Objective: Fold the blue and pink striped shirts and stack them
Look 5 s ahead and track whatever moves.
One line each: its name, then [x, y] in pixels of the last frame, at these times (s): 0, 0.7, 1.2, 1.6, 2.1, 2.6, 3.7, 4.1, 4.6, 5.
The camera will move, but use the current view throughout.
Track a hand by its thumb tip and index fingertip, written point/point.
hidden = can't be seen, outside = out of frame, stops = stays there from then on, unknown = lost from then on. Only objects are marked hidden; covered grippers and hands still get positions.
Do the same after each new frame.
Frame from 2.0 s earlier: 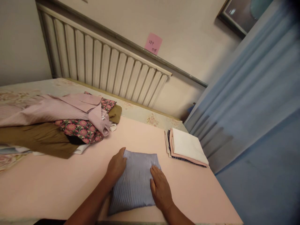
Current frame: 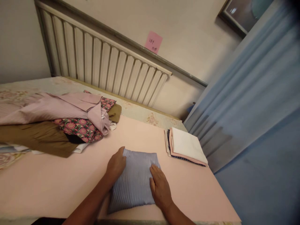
left hand: [123, 157]/[123, 147] [123, 156]/[123, 147] [123, 156]/[123, 147] [122, 155]/[123, 147] [121, 156]/[123, 147] [122, 154]/[123, 148] [121, 152]/[122, 154] [121, 153]/[122, 155] [121, 152]/[122, 155] [121, 149]/[122, 155]

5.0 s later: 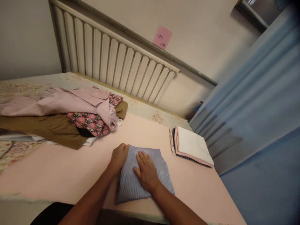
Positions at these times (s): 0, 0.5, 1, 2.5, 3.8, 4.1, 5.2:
left hand: [128, 145]/[128, 150] [126, 158]/[127, 150] [132, 151]/[134, 145] [142, 164]/[141, 154] [130, 143]/[130, 143] [131, 146]/[131, 146] [128, 147]/[130, 143]
right hand: [135, 169]/[136, 155] [135, 169]/[136, 155] [135, 167]/[136, 154] [152, 159]/[153, 149] [143, 168]/[142, 157] stops

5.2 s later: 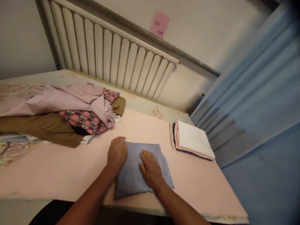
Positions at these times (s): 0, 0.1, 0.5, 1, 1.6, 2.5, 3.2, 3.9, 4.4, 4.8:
left hand: [125, 144]/[127, 140] [131, 149]/[133, 143] [143, 161]/[143, 152] [141, 165]/[141, 154] [133, 169]/[130, 157] [119, 177]/[117, 179] [118, 186]/[118, 178] [152, 170]/[151, 158] stops
right hand: [141, 164]/[140, 153] [141, 164]/[140, 153] [143, 162]/[141, 152] [153, 169]/[153, 158] [165, 174]/[165, 163] [164, 185]/[162, 172] [161, 185]/[158, 171] [167, 180]/[166, 168] [174, 179]/[171, 177] [171, 181]/[169, 177]

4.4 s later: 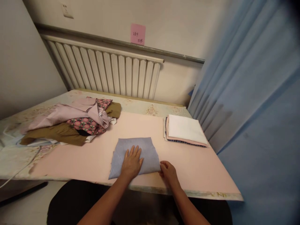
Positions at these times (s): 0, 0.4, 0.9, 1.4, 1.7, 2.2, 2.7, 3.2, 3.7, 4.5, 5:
right hand: [161, 164]/[159, 163] [157, 166]/[158, 163] [162, 166]/[160, 159] [141, 182]/[141, 166] [145, 182]/[147, 167] [149, 179]/[149, 165] [145, 184]/[145, 169] [153, 183]/[151, 170] [141, 161]/[138, 152] [144, 160]/[141, 152] [152, 157]/[153, 150]

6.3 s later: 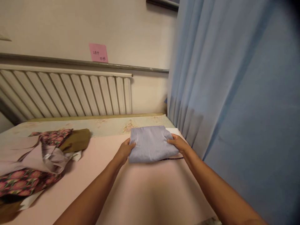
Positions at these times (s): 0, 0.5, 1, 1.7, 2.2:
folded blue striped shirt: [152, 144] [166, 134] [165, 140] [168, 143] [168, 143]
left hand: [137, 143]/[137, 139] [154, 133]/[154, 131] [155, 141]/[152, 140] [151, 151]/[147, 147] [115, 189]/[113, 188]
right hand: [166, 142]/[165, 137] [179, 133]/[177, 130] [181, 138]/[180, 134] [160, 143]/[159, 137] [159, 148]/[158, 143]

